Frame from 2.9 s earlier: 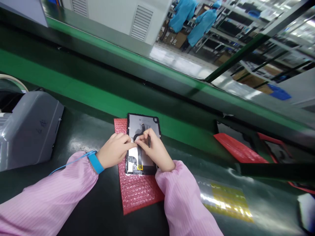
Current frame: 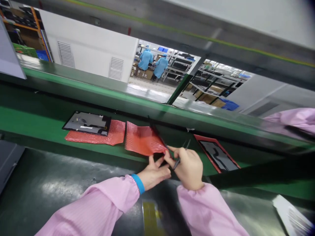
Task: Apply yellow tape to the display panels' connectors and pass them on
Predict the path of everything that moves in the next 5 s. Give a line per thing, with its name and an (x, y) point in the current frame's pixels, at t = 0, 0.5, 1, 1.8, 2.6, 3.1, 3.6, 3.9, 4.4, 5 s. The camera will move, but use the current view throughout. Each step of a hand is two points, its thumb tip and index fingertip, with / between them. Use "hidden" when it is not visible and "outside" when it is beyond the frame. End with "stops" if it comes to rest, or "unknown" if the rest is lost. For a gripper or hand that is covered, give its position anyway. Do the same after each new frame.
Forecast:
display panel with flex cable: hidden (146, 181) (141, 212) (99, 194) (102, 191) stops
red bubble wrap sleeve: (144, 140) (124, 168) (85, 224) (97, 205) (99, 195) stops
black tweezers: (181, 155) (171, 185) (184, 222) outside outside outside outside outside stops
small yellow tape piece: hidden hidden hidden hidden (158, 224) (148, 223) outside outside outside (92, 235)
right hand: (168, 153)/(172, 159) (154, 183)/(170, 182) (161, 211)/(179, 217) (176, 223)/(175, 221) (170, 224)/outside (163, 230)/outside (103, 235)/outside outside outside outside

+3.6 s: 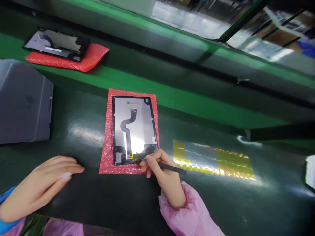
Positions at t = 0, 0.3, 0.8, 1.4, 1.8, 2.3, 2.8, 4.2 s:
display panel with flex cable: (134, 130) (134, 130) (134, 130) (134, 130) (134, 130) (134, 130) (134, 130) (143, 75)
red bubble wrap sleeve: (130, 132) (130, 132) (130, 132) (130, 132) (130, 132) (130, 132) (130, 132) (143, 85)
black tweezers: (163, 166) (160, 166) (160, 165) (159, 165) (177, 165) (175, 170) (141, 123) (244, 163)
white tape strip: (66, 176) (119, 172) (119, 176) (130, 178) (135, 179) (147, 184) (125, 127) hidden
small yellow tape piece: (136, 157) (133, 157) (131, 156) (133, 155) (132, 156) (130, 156) (130, 156) hidden
left hand: (65, 172)/(81, 172) (118, 159)/(131, 156) (116, 159)/(130, 154) (119, 159)/(133, 158) (123, 163)/(136, 159) (127, 185)/(148, 171) (102, 135)/(117, 125) (160, 96)/(155, 80)
right hand: (146, 155)/(149, 166) (141, 156)/(144, 166) (141, 156)/(144, 165) (138, 157)/(142, 164) (173, 173)/(163, 166) (149, 179)/(171, 186) (123, 125)/(137, 124) (251, 150)/(220, 141)

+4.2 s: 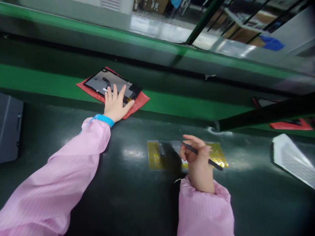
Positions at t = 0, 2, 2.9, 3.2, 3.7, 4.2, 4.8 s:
display panel with flex cable: (112, 86) outside stops
red bubble wrap sleeve: (114, 94) outside stops
black tweezers: (202, 156) (183, 155) (152, 143) (152, 143) (155, 143) stops
white tape strip: hidden (4, 171) (99, 128) (99, 129) (101, 134) stops
small yellow tape piece: hidden (159, 152) (129, 137) (131, 139) (139, 139) stops
left hand: (131, 102)/(125, 88) (7, 178)/(30, 176) (108, 139)/(112, 135) (108, 138)/(112, 136) (112, 148)/(112, 148) (112, 148)/(111, 151) (112, 148)/(111, 150)
right hand: (203, 144)/(185, 138) (175, 149)/(175, 155) (142, 136)/(143, 138) (147, 137)/(146, 141) (156, 136)/(156, 143) (156, 137)/(154, 142) (156, 136)/(153, 141)

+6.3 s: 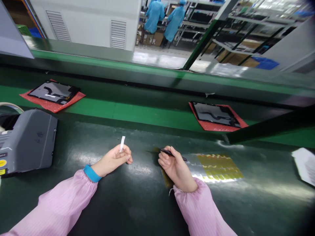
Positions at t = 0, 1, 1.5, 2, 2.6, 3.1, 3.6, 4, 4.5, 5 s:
display panel with flex cable: (216, 115) (216, 115) (216, 115) (191, 111) (184, 110) (156, 112) (132, 149) (137, 148) stops
red bubble wrap sleeve: (217, 121) (217, 121) (217, 121) (192, 117) (185, 116) (152, 116) (130, 162) (133, 159) stops
black tweezers: (171, 154) (170, 153) (177, 153) (217, 123) (210, 117) (180, 130) (130, 186) (162, 165) (159, 168) (159, 172)
white tape strip: (122, 144) (122, 143) (121, 144) (122, 144) (122, 142) (117, 147) (118, 162) (119, 177) (123, 185) (124, 185)
small yellow tape piece: (155, 149) (155, 149) (157, 145) (224, 113) (216, 110) (194, 124) (166, 141) (137, 159) (133, 168) (135, 171)
left hand: (133, 157)/(128, 155) (132, 156)/(129, 153) (132, 155)/(129, 153) (131, 155)/(129, 154) (131, 152)/(130, 153) (125, 154)/(125, 156) (99, 159)/(108, 163) (116, 171)/(122, 175) (121, 179)/(131, 172) (119, 176)/(132, 172)
right hand: (170, 147)/(167, 151) (170, 147)/(168, 151) (176, 148)/(173, 149) (213, 128)/(206, 128) (205, 122)/(202, 125) (169, 129)/(173, 136) (112, 206)/(119, 200) (162, 159)/(153, 162) (154, 165)/(158, 171) (152, 171)/(154, 173)

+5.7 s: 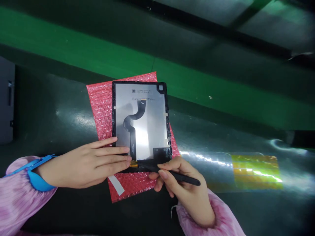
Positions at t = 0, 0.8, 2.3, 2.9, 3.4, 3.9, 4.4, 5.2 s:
display panel with flex cable: (141, 127) (141, 127) (141, 127) (141, 127) (141, 127) (135, 96) (113, 46) (113, 46)
red bubble wrap sleeve: (133, 136) (133, 136) (133, 136) (133, 136) (133, 136) (134, 111) (113, 63) (113, 63)
display panel with flex cable: hidden hidden outside outside outside outside outside (202, 80)
red bubble wrap sleeve: hidden hidden outside outside outside outside outside (201, 86)
black tweezers: (170, 174) (169, 174) (149, 117) (144, 114) (150, 97) hidden (270, 113) (182, 116)
white tape strip: (117, 185) (126, 184) (136, 124) (134, 121) (132, 116) (113, 54) stops
left hand: (111, 169)/(129, 167) (123, 184)/(134, 166) (132, 165)/(135, 148) (131, 162)/(136, 148) (130, 160)/(136, 147) (143, 133)/(151, 115) (172, 114)/(186, 107) (164, 157)/(172, 122)
right hand: (158, 170)/(160, 171) (156, 170)/(159, 171) (128, 124)/(144, 119) (125, 122)/(140, 117) (128, 106)/(144, 101) unknown

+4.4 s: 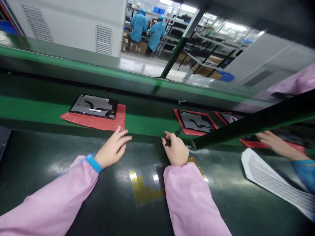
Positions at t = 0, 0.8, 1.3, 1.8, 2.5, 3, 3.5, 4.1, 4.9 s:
display panel with flex cable: (197, 122) (129, 126) (91, 154) (91, 169) (92, 166) (92, 167) (92, 165) stops
red bubble wrap sleeve: (195, 126) (129, 128) (91, 168) (90, 183) (89, 176) (89, 178) (90, 174) (89, 170) (89, 170)
black tweezers: (174, 136) (126, 145) (150, 172) (154, 173) (162, 185) (157, 188) (109, 207) (108, 205) (107, 205)
small yellow tape piece: hidden hidden hidden hidden (141, 179) (136, 184) (86, 197) stops
left hand: (124, 144)/(131, 139) (121, 174)/(121, 149) (80, 150)/(87, 147) (82, 156)/(82, 149) (79, 201)/(92, 174) (75, 204)/(89, 192) (68, 209)/(81, 203) (69, 207)/(83, 196) (69, 206)/(83, 199)
right hand: (165, 138)/(166, 137) (122, 138)/(122, 138) (154, 166)/(149, 155) (155, 174)/(152, 168) (147, 178)/(155, 184) (147, 180)/(157, 190) (97, 200)/(103, 208) (95, 202)/(99, 207) (94, 202)/(99, 206)

